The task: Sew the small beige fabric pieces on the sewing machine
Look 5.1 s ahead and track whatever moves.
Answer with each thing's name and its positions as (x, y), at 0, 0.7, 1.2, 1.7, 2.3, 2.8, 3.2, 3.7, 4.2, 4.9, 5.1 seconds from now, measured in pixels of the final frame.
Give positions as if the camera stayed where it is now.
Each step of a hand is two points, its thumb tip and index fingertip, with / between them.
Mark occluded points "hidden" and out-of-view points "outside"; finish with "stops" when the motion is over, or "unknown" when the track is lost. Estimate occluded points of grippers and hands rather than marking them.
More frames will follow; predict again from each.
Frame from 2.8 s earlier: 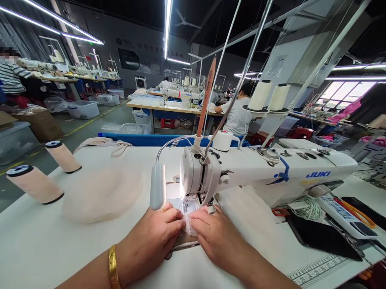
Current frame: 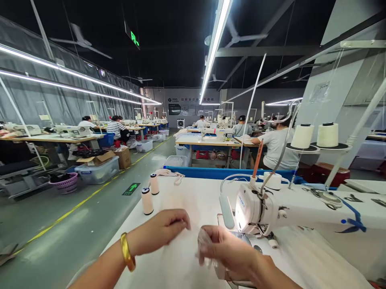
sheer beige fabric piece: (190, 245) (183, 216) hidden hidden hidden hidden hidden hidden hidden hidden hidden
sheer beige fabric piece: hidden hidden hidden hidden (314, 270) (278, 288) outside outside outside outside (266, 286)
left hand: (187, 225)/(188, 233) (172, 214)/(182, 209) unknown
right hand: (202, 251)/(202, 247) (195, 201)/(198, 192) unknown

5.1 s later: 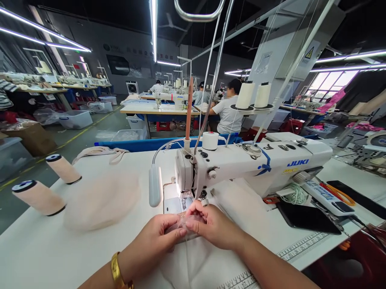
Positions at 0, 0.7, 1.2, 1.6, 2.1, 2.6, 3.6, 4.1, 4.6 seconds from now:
sheer beige fabric piece: (192, 250) (189, 252) (188, 255) (187, 257) (184, 254) (191, 236) (192, 240) (191, 239) (186, 230)
left hand: (192, 227)/(178, 241) (190, 225)/(182, 231) (188, 226)/(181, 225) (190, 226)/(181, 233) (184, 230)/(180, 236) (185, 235)/(180, 243) (180, 221)/(188, 220) (181, 228)/(187, 221) (175, 222)/(177, 232)
right hand: (186, 225)/(188, 223) (187, 225)/(190, 228) (188, 226)/(190, 230) (188, 226)/(191, 229) (188, 225)/(195, 234) (189, 221)/(187, 222) (196, 211)/(191, 215) (196, 212)/(191, 217) (193, 224)/(194, 231)

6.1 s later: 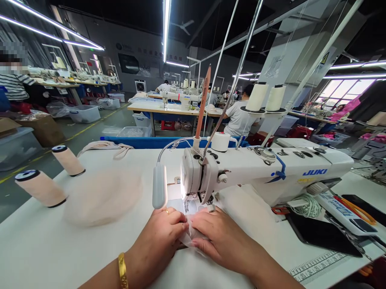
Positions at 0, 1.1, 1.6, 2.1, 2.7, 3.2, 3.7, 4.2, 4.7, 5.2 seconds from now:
sheer beige fabric piece: (189, 233) (190, 228) (190, 226) (188, 222) (189, 214) (182, 219) (190, 235) (189, 230) (187, 226) (187, 221)
left hand: (182, 225)/(191, 234) (176, 230)/(183, 246) (178, 222)/(186, 232) (177, 221)/(180, 234) (177, 210)/(183, 222) (181, 225)/(176, 228) (182, 225)/(179, 240) (180, 223)/(187, 230) (182, 238)/(187, 256) (178, 230)/(183, 244)
right hand: (193, 242)/(197, 238) (200, 234)/(196, 242) (201, 228)/(198, 234) (199, 225)/(194, 229) (197, 219)/(190, 216) (195, 231)/(185, 223) (202, 233)/(198, 239) (204, 229)/(196, 232) (204, 232)/(196, 238) (202, 231)/(199, 239)

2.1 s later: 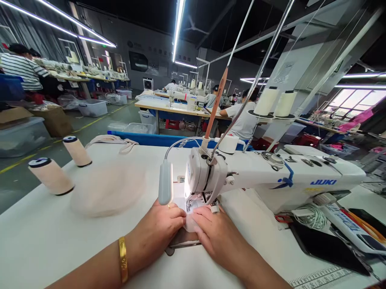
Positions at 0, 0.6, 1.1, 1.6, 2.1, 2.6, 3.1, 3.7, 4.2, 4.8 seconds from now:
sheer beige fabric piece: (189, 221) (190, 213) (184, 217) (190, 234) (190, 229) (189, 225) (189, 220) (188, 209) (181, 208) (170, 234)
left hand: (178, 219)/(180, 232) (180, 208)/(184, 221) (182, 224)/(177, 226) (183, 223)/(180, 238) (182, 221)/(188, 229) (183, 237)/(187, 254) (179, 228)/(183, 242) (180, 212)/(185, 222) (176, 220)/(180, 210) (161, 210)/(163, 214)
right hand: (200, 226)/(195, 229) (198, 219)/(191, 215) (197, 231)/(187, 222) (203, 233)/(198, 239) (205, 229)/(197, 232) (205, 232)/(196, 238) (203, 232)/(199, 239) (205, 223)/(194, 223) (200, 222)/(185, 218) (186, 274)/(175, 283)

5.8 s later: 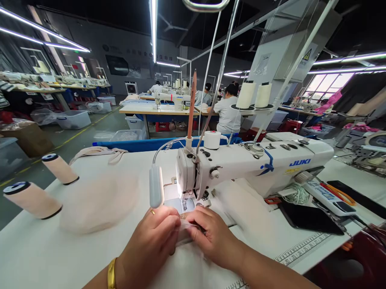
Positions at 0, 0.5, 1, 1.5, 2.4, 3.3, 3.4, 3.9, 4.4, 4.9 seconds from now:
sheer beige fabric piece: (185, 233) (186, 238) (185, 239) (185, 239) (195, 272) (196, 252) (194, 253) (195, 243) (194, 242) (190, 236)
left hand: (174, 223)/(179, 231) (170, 222)/(187, 218) (172, 221)/(185, 221) (172, 221)/(186, 220) (185, 245)/(190, 254) (187, 224)/(187, 238) (187, 223)/(186, 238) (182, 221)/(189, 223) (182, 219)/(188, 222) (183, 225)/(181, 240)
right hand: (187, 229)/(188, 229) (189, 225)/(194, 235) (188, 225)/(192, 236) (189, 225)/(193, 237) (200, 250)/(204, 253) (195, 221)/(198, 225) (195, 225)/(196, 232) (196, 216)/(191, 221) (196, 214)/(189, 215) (202, 231)/(195, 237)

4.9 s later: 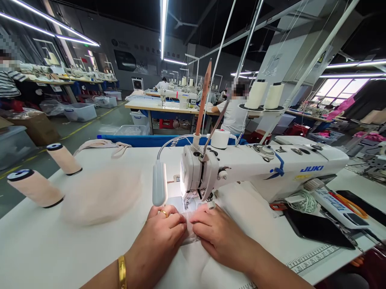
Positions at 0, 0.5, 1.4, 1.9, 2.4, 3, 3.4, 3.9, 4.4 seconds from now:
sheer beige fabric piece: (191, 237) (190, 231) (189, 227) (187, 222) (186, 218) (184, 215) (188, 221) (188, 219) (187, 216)
left hand: (183, 225)/(181, 239) (184, 226)/(187, 239) (179, 217)/(185, 228) (179, 212)/(181, 224) unknown
right hand: (202, 233)/(195, 238) (203, 232)/(202, 239) (202, 223)/(197, 230) (202, 217)/(196, 222) (202, 214)/(191, 211) (201, 224)/(185, 220) (201, 226)/(194, 231) (202, 222)/(190, 226) (204, 221)/(193, 226)

